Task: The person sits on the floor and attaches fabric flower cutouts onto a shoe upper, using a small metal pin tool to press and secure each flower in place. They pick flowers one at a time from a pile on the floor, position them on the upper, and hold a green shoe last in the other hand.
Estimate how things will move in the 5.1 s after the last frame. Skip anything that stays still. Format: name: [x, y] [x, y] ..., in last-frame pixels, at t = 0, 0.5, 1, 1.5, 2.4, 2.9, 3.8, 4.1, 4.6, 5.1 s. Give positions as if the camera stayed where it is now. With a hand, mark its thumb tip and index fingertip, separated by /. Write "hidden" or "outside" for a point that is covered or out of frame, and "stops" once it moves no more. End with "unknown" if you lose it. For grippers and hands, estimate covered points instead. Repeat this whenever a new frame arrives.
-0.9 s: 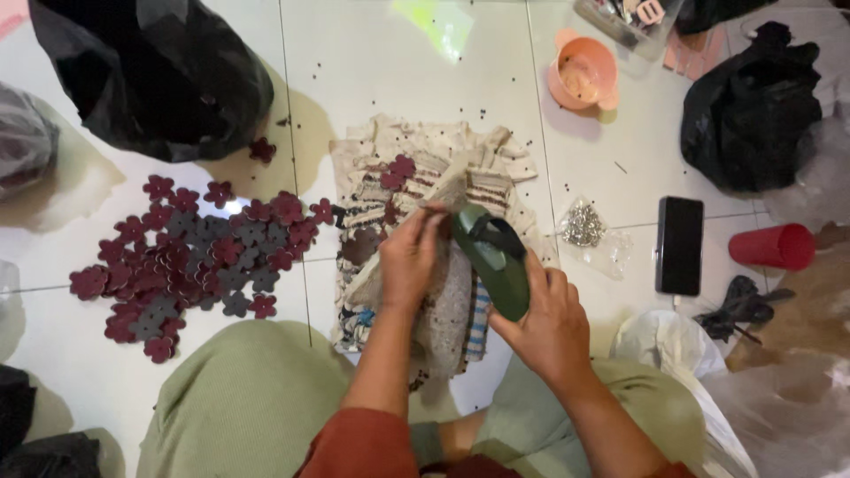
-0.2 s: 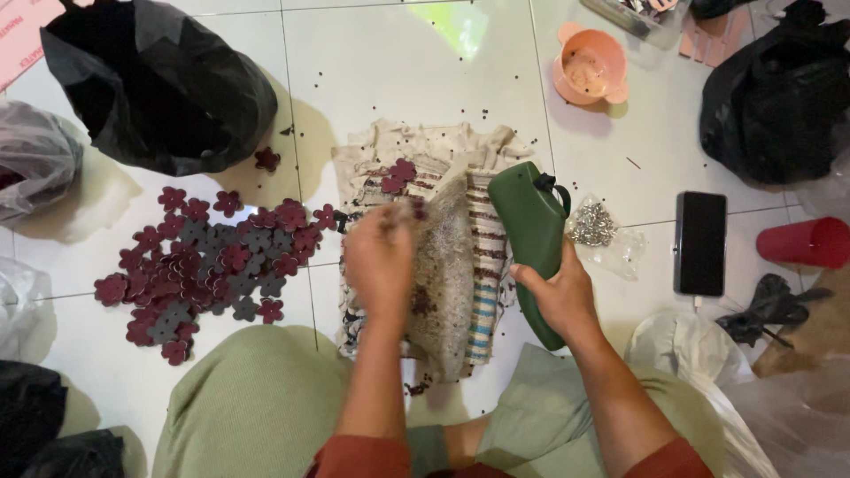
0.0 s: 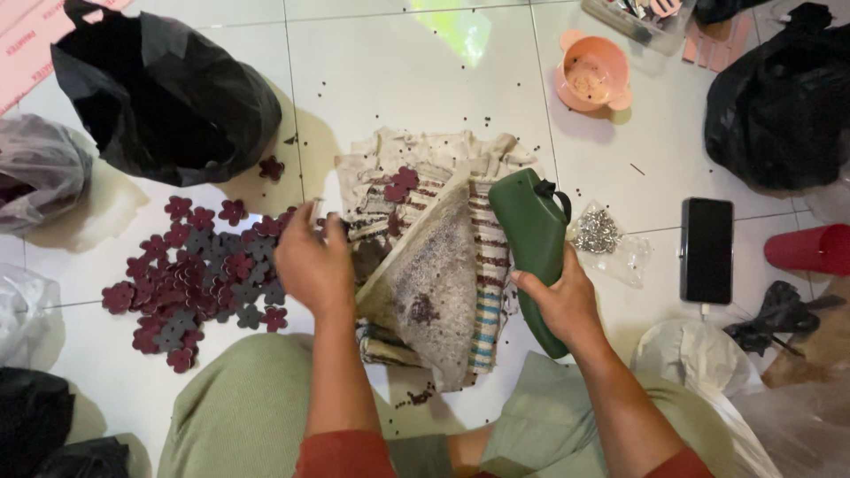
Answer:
green shoe last: [534, 250] [529, 252] [524, 249] [523, 249] [521, 251] [534, 246] [778, 302] [511, 253] [500, 244] [516, 267]
small metal pin tool: [315, 211] [376, 186] [406, 229] [401, 219] [426, 223] [454, 227] hidden hidden hidden [461, 219]
maroon flower cutout: [394, 193] [423, 213] [447, 230] [447, 233] [447, 233] hidden hidden hidden hidden hidden
left hand: [340, 214]/[320, 204] [387, 189]/[381, 185] [435, 233]/[422, 214] [414, 221]/[414, 209] [436, 229]/[435, 208] [451, 237]/[457, 218] [472, 238]/[480, 212] [475, 244]/[481, 224] [474, 240]/[480, 218] [461, 227]/[460, 208]
right hand: [517, 276]/[551, 237] [512, 275]/[541, 238] [509, 275]/[540, 238] [509, 277]/[541, 239] [509, 281]/[542, 238] [518, 286]/[556, 238] [580, 344]/[618, 274] [511, 312]/[554, 241] [503, 312]/[547, 237] [520, 322]/[557, 257]

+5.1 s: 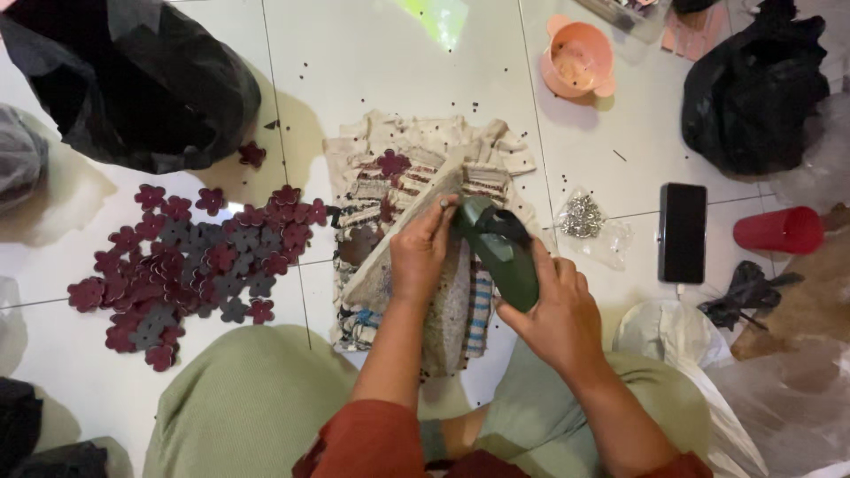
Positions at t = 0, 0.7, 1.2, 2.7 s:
green shoe last: [499, 252] [517, 238] [512, 236] [506, 234]
small metal pin tool: [445, 206] [399, 217] [371, 151] [396, 201]
maroon flower cutout: hidden [423, 212] [235, 197] [235, 197]
maroon flower cutout: [392, 163] [392, 163] [390, 166] [427, 217]
left hand: [445, 214]/[443, 195] [414, 216]/[404, 212] [381, 159]/[367, 146] [410, 206]/[415, 194]
right hand: [504, 306]/[540, 242] [506, 263]/[535, 222] [500, 261]/[531, 217] [496, 266]/[530, 216]

